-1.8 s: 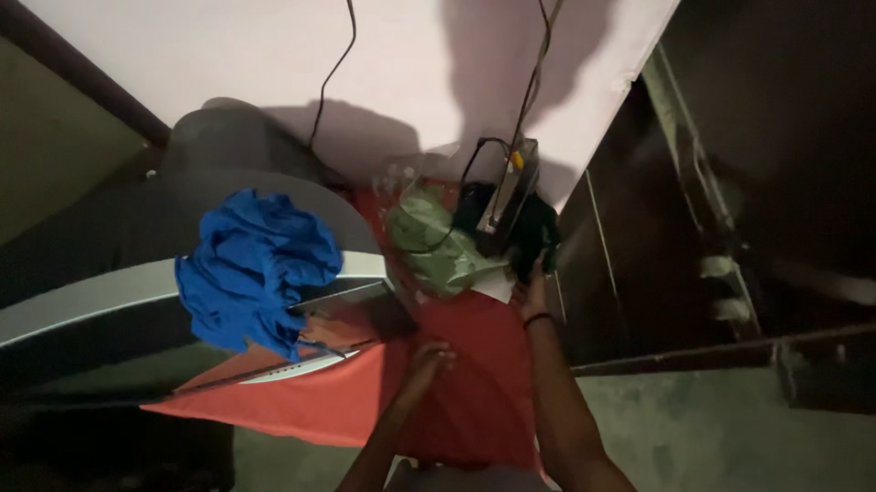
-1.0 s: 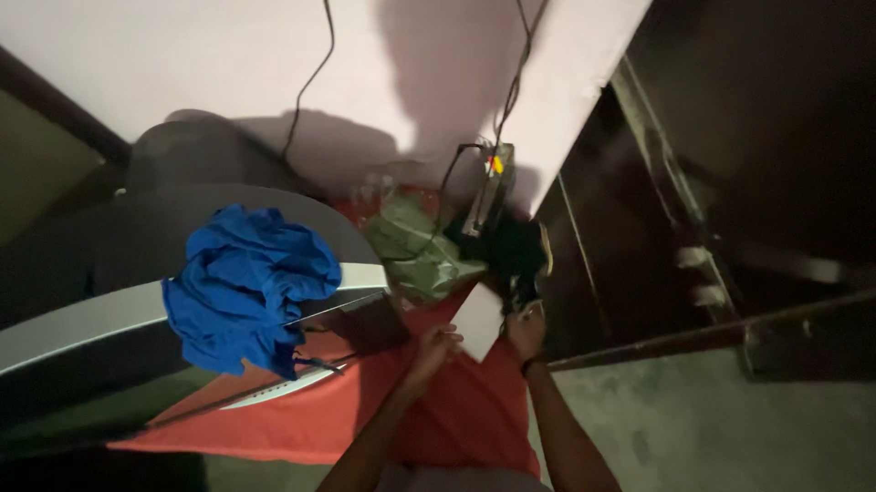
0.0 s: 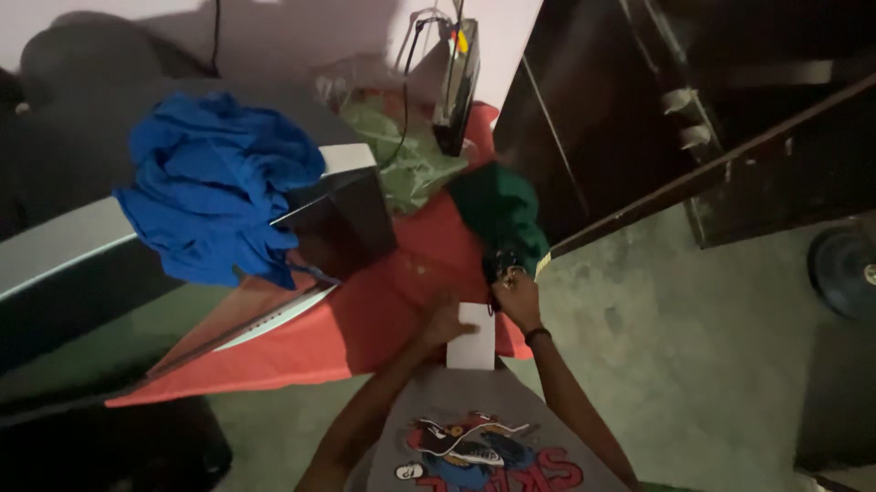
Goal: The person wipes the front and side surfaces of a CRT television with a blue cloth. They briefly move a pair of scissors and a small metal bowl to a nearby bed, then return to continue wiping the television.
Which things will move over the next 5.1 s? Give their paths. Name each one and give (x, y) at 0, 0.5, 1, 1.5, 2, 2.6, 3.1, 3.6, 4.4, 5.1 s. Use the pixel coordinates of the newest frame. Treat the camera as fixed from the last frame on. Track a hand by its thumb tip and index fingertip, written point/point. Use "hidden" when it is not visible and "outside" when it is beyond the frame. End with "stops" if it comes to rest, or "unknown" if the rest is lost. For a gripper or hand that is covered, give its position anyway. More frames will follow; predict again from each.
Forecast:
dark green embroidered garment: (501, 221) (487, 265) (478, 284) (475, 285) (472, 273) (453, 272) (453, 267) (471, 256) (501, 310) (550, 446)
white paper card: (471, 338) (448, 301) hidden hidden hidden hidden hidden hidden hidden hidden
clear plastic bag with light green fabric: (397, 150) (397, 150) (397, 150) (397, 150) (507, 169) (517, 236) (515, 236) (523, 257) (523, 373) outside
left hand: (471, 309)/(466, 302) (454, 283)/(458, 276) (467, 282)/(464, 267) (472, 283)/(462, 254) (467, 256)/(462, 237) (446, 244)/(446, 234) (443, 241)/(443, 233) (463, 243)/(459, 233) (499, 301)/(521, 261) (555, 438)/(590, 406)
right hand: (496, 280)/(502, 278) (504, 308)/(512, 313) (462, 350)/(461, 340) (523, 160)/(517, 163) (535, 206)/(522, 204) (551, 291)/(536, 292) (561, 236)/(560, 231) (533, 232)/(533, 241) (536, 360)/(544, 345) outside

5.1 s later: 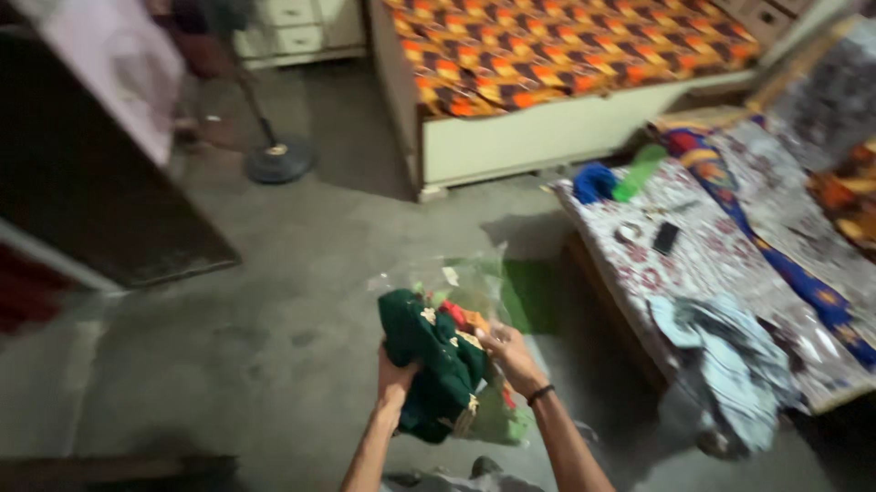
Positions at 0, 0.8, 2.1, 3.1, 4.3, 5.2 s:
dark green embroidered garment: (431, 362) (594, 261) (831, 221) (812, 206) hidden hidden
clear plastic bag with light green fabric: (482, 348) (634, 270) (851, 241) (826, 234) hidden hidden
left hand: (423, 360)/(394, 331) (585, 272)/(570, 238) (810, 217)/(791, 207) (692, 186)/(684, 183) (437, 263)/(428, 263) (300, 425)/(288, 428)
right hand: (480, 339)/(479, 339) (609, 285)/(639, 263) (851, 242)/outside (727, 181)/(718, 186) (456, 201)/(449, 209) (301, 355)/(300, 363)

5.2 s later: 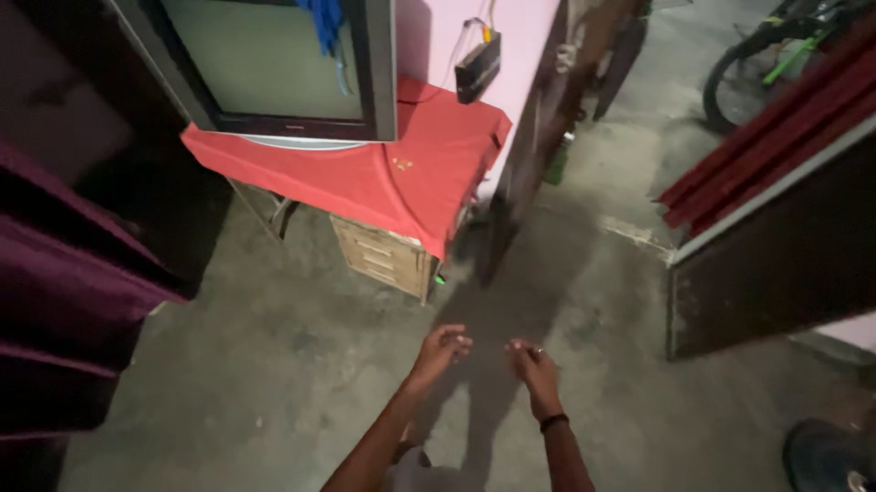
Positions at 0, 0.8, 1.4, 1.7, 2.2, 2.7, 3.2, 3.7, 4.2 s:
blue cloth: (323, 22) (323, 22) (323, 22) (323, 22) (323, 22) (323, 22) (234, 94) (283, 105) (353, 121)
left hand: (461, 340)/(462, 330) (414, 266)/(415, 260) (426, 274)/(423, 267) (390, 228)/(387, 220) (376, 187)/(372, 181) (354, 174)/(352, 169) (339, 222)/(331, 211) (293, 224)/(293, 215) (261, 145)/(263, 139)
right hand: (520, 347)/(514, 346) (462, 253)/(459, 252) (453, 250)/(457, 225) (450, 198)/(444, 167) (402, 170)/(396, 147) (385, 130)/(388, 124) (200, 87)/(198, 34) (256, 89)/(256, 66) (339, 110)/(360, 90)

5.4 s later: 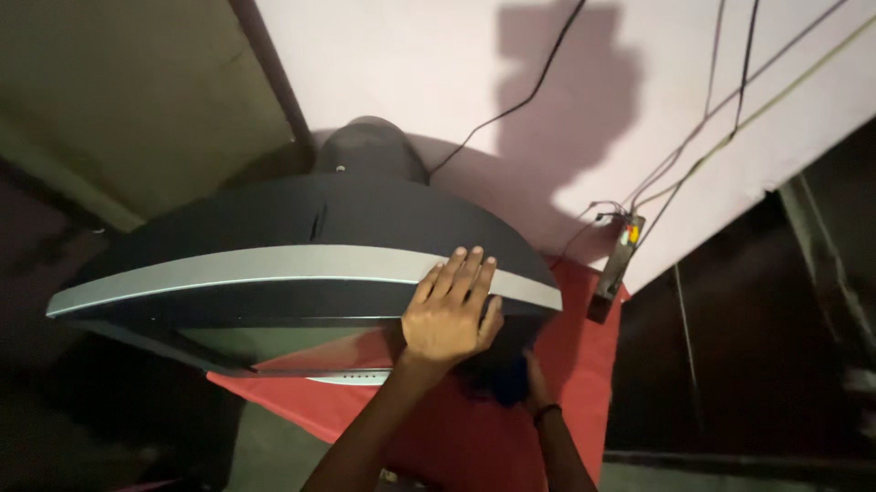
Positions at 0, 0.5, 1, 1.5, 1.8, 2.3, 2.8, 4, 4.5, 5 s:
blue cloth: (504, 380) (524, 353) (512, 335) (499, 328) (492, 325) (480, 318) (474, 200) (458, 215) (472, 205) (440, 250)
black and silver CRT television: (328, 260) (349, 259) (349, 208) (356, 166) (359, 159) (360, 158) (337, 149) (350, 167) (339, 176) (346, 165)
left hand: (496, 297)/(489, 259) (533, 248)/(519, 220) (517, 219)/(510, 193) (491, 194)/(498, 168) (482, 186)/(489, 166) (441, 159)/(447, 157) (392, 183)/(387, 162) (396, 197)/(383, 173) (392, 194)/(376, 176) (392, 194)/(376, 177)
right hand: (522, 341)/(503, 345) (523, 304)/(507, 320) (516, 298)/(500, 317) (499, 295)/(486, 317) (494, 296)/(484, 319) (487, 306)/(486, 332) (461, 253)/(451, 215) (445, 241)/(451, 229) (458, 191)/(462, 181) (433, 274)/(418, 256)

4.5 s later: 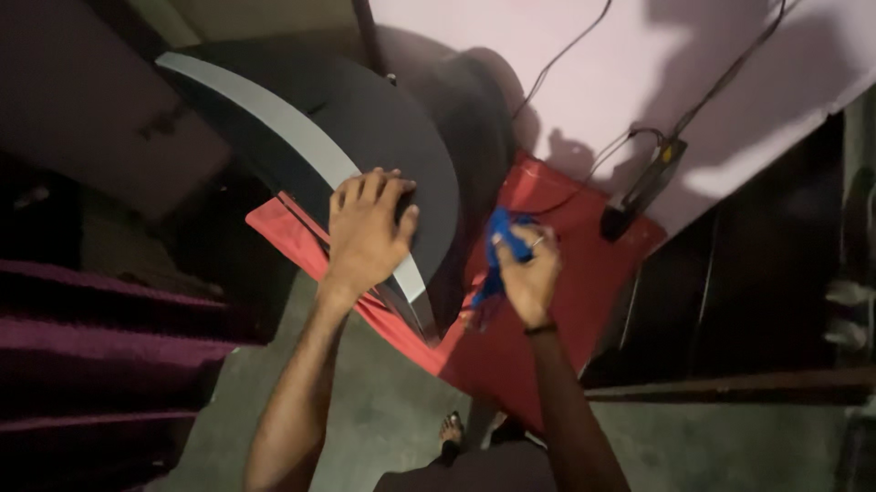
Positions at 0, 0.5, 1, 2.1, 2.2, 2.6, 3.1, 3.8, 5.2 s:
blue cloth: (505, 251) (443, 283) (449, 289) (415, 303) (411, 295) (415, 284) (438, 292) (410, 296) (374, 328)
left hand: (415, 209)/(410, 183) (418, 207)/(414, 183) (394, 190)/(394, 167) (400, 192)/(400, 167) (401, 190)/(401, 165) (395, 181)/(396, 157) (385, 184)/(386, 161) (383, 185)/(382, 163) (378, 192)/(379, 173)
right hand: (499, 231)/(509, 223) (427, 302)/(419, 278) (456, 260)/(460, 244) (421, 266)/(426, 238) (403, 278)/(408, 247) (411, 268)/(415, 238) (453, 253)/(461, 225) (396, 286)/(406, 243) (367, 319)/(384, 263)

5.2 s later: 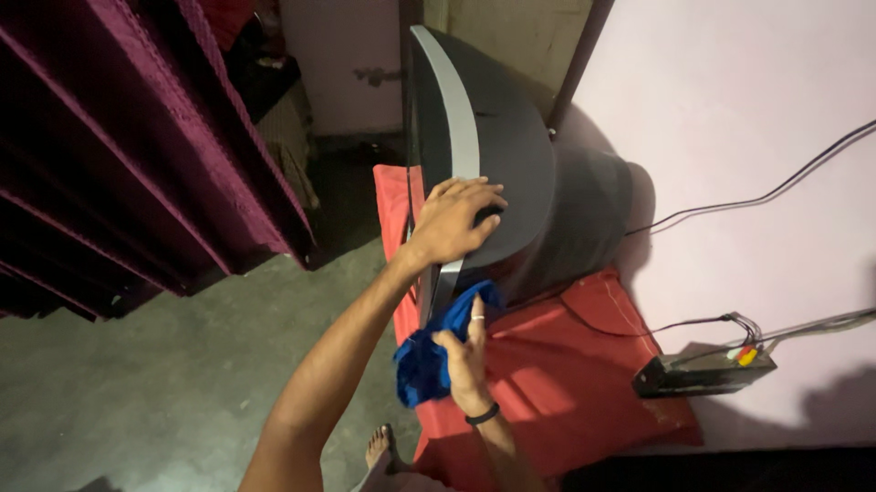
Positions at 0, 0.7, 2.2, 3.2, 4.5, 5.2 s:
blue cloth: (441, 344) (478, 335) (472, 344) (463, 344) (471, 343) (485, 336)
right hand: (439, 334)/(469, 288) (490, 318)/(505, 283) (490, 306)/(500, 283) (469, 308)/(478, 290) (478, 302)/(485, 290) (503, 303)/(510, 275)

